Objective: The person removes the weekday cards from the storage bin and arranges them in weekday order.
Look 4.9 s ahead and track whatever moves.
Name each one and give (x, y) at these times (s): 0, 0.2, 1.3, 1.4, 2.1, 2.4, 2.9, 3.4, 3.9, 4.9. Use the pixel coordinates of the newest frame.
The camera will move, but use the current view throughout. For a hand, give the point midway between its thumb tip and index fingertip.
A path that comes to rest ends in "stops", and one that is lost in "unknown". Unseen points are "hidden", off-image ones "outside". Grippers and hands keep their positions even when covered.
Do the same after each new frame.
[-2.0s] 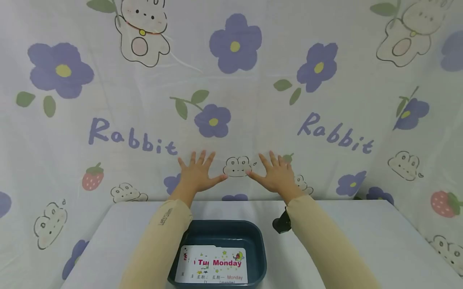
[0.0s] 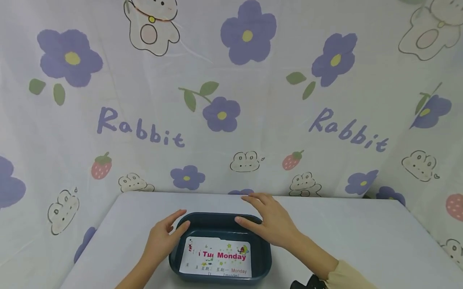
left hand: (196, 209) (190, 216) (183, 230) stops
right hand: (243, 203) (241, 210) (227, 242) (228, 244) (230, 250) stops

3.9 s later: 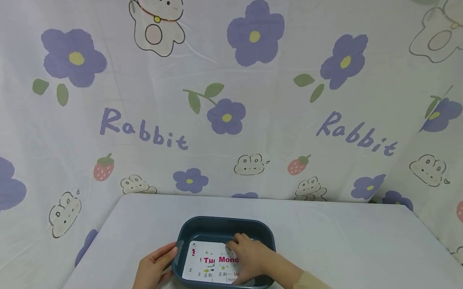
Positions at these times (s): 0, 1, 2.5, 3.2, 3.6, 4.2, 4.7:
Monday flashcard: (234, 263) (233, 264) (231, 253) (249, 250) (269, 240) (288, 239) (299, 237)
right hand: (232, 255) (231, 257) (233, 246) (250, 244) (270, 236) (287, 236) (295, 233)

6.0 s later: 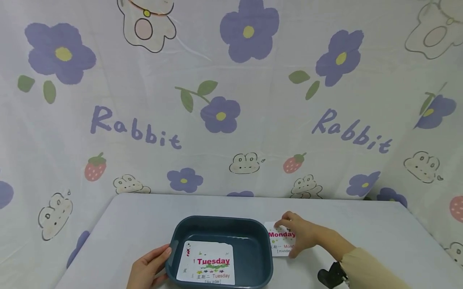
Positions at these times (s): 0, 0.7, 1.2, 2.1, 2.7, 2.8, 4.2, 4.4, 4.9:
right hand: (280, 233) (280, 235) (280, 231) (271, 215) (235, 219) (231, 221) (217, 251) (217, 254) (219, 256)

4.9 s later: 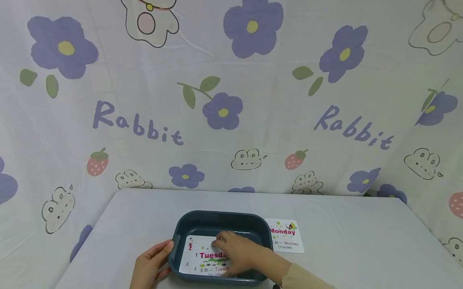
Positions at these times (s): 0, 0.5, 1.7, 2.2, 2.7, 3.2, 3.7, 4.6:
Tuesday flashcard: (216, 258) (216, 257) (215, 256) (217, 255) (219, 246) (228, 246) (245, 234) (297, 231)
right hand: (221, 250) (222, 249) (221, 250) (222, 248) (224, 240) (233, 238) (250, 229) (297, 227)

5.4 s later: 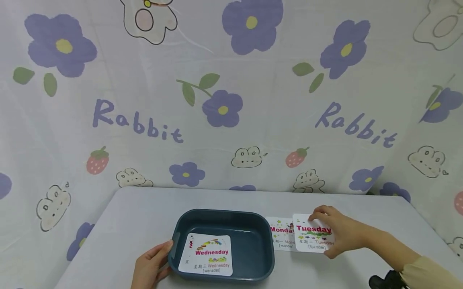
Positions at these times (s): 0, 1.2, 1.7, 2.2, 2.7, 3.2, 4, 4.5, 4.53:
right hand: (312, 229) (317, 233) (316, 233) (306, 223) (279, 214) (252, 223) (228, 242) (221, 247) (221, 247)

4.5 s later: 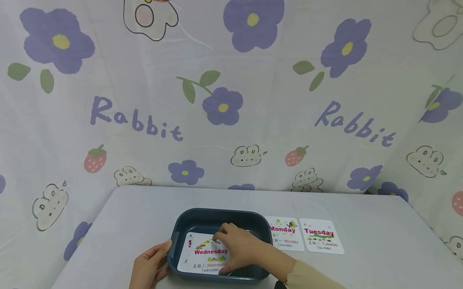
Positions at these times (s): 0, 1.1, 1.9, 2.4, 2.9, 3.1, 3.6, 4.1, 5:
Wednesday flashcard: (211, 254) (211, 254) (211, 253) (215, 246) (223, 239) (228, 237) (246, 232) (272, 230) (319, 235)
right hand: (220, 246) (219, 247) (218, 246) (222, 239) (230, 233) (235, 231) (253, 227) (276, 226) (316, 230)

